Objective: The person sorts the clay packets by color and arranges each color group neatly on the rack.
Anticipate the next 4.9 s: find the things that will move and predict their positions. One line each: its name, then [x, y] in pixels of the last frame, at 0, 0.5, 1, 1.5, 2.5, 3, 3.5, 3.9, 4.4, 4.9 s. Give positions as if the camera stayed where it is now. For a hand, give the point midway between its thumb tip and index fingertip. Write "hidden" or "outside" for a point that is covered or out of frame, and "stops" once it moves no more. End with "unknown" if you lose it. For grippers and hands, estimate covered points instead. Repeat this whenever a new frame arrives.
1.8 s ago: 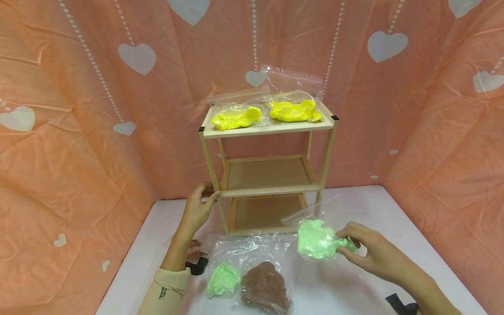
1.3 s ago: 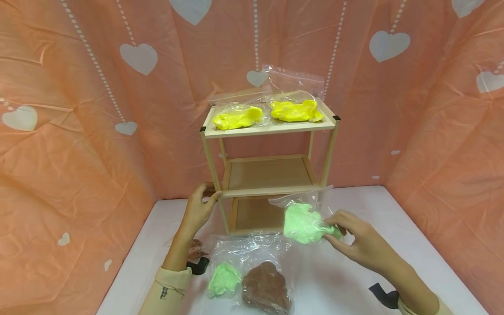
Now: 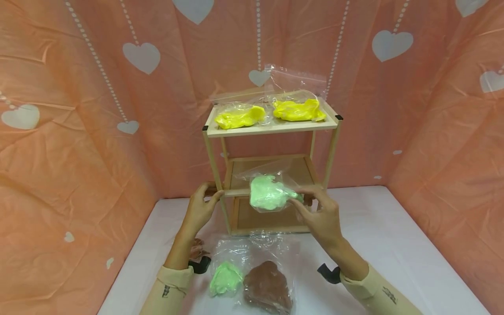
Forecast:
bag of light green clay: [269, 192] [259, 185] [253, 174] [249, 172] stops
right hand: [289, 198] [277, 189] [270, 180] [262, 176] [256, 180] [273, 181] [302, 179] [328, 168] [326, 164] [322, 167]

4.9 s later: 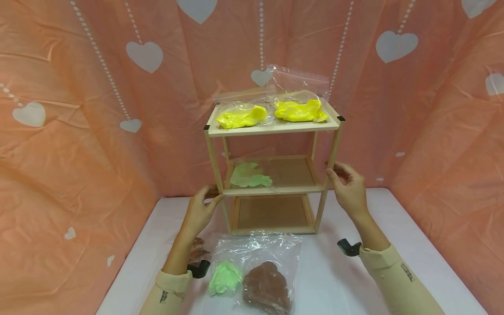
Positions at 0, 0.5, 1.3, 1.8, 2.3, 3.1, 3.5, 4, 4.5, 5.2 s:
bag of light green clay: [226, 277] [226, 277] [226, 277] [227, 277] [227, 277] [228, 274] [222, 270] [225, 260] [245, 240] [268, 204]
left hand: [220, 192] [215, 214] [212, 262] [215, 279] [217, 285] [215, 280] [210, 274] [214, 263] [228, 244] [250, 208]

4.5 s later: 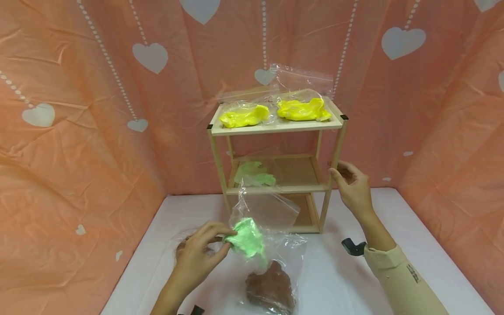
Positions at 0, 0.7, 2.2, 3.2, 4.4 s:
bag of light green clay: [247, 238] [270, 203] [295, 170] stops
left hand: [231, 241] [252, 207] [280, 174] [282, 175] [264, 214]

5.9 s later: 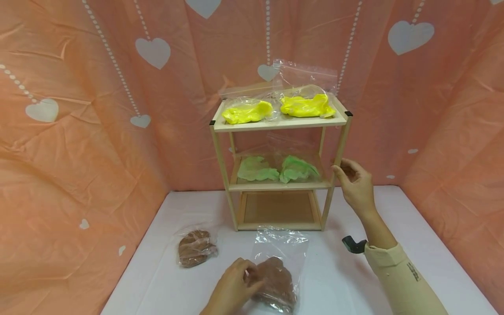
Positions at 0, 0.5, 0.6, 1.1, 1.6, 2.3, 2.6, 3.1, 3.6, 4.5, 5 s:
larger bag of brown clay: [274, 282] [271, 279] [270, 279] [268, 278] [267, 278] [266, 279] [266, 276] [268, 250] [279, 227] [290, 212] [295, 208]
left hand: [259, 280] [259, 281] [258, 280] [253, 276] [250, 274] [248, 273] [247, 271] [247, 251] [257, 232] [272, 221] [277, 215]

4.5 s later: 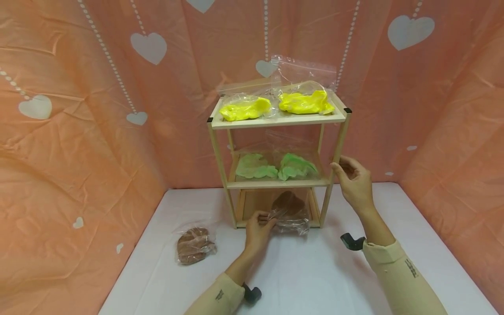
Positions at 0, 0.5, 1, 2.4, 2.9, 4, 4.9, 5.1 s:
larger bag of brown clay: [288, 210] [294, 206] [299, 207] stops
left hand: [271, 218] [276, 213] [283, 214] [268, 218] [250, 223] [195, 238] [187, 251] [187, 250]

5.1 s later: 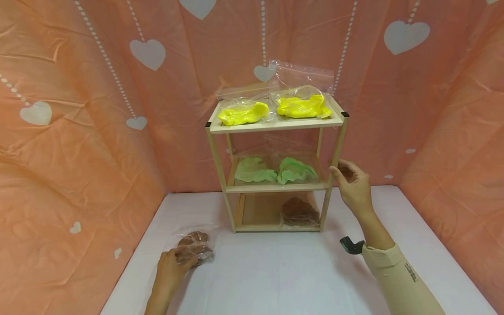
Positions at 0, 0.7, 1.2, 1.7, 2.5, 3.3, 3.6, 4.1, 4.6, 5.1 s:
smaller bag of brown clay: [194, 249] [193, 245] [198, 246] [202, 244] [198, 246] [233, 247] [245, 240] [258, 231] [264, 222] [261, 213]
left hand: [186, 255] [183, 254] [183, 259] [188, 253] [182, 257] [216, 253] [228, 246] [242, 239] [245, 229] [246, 220]

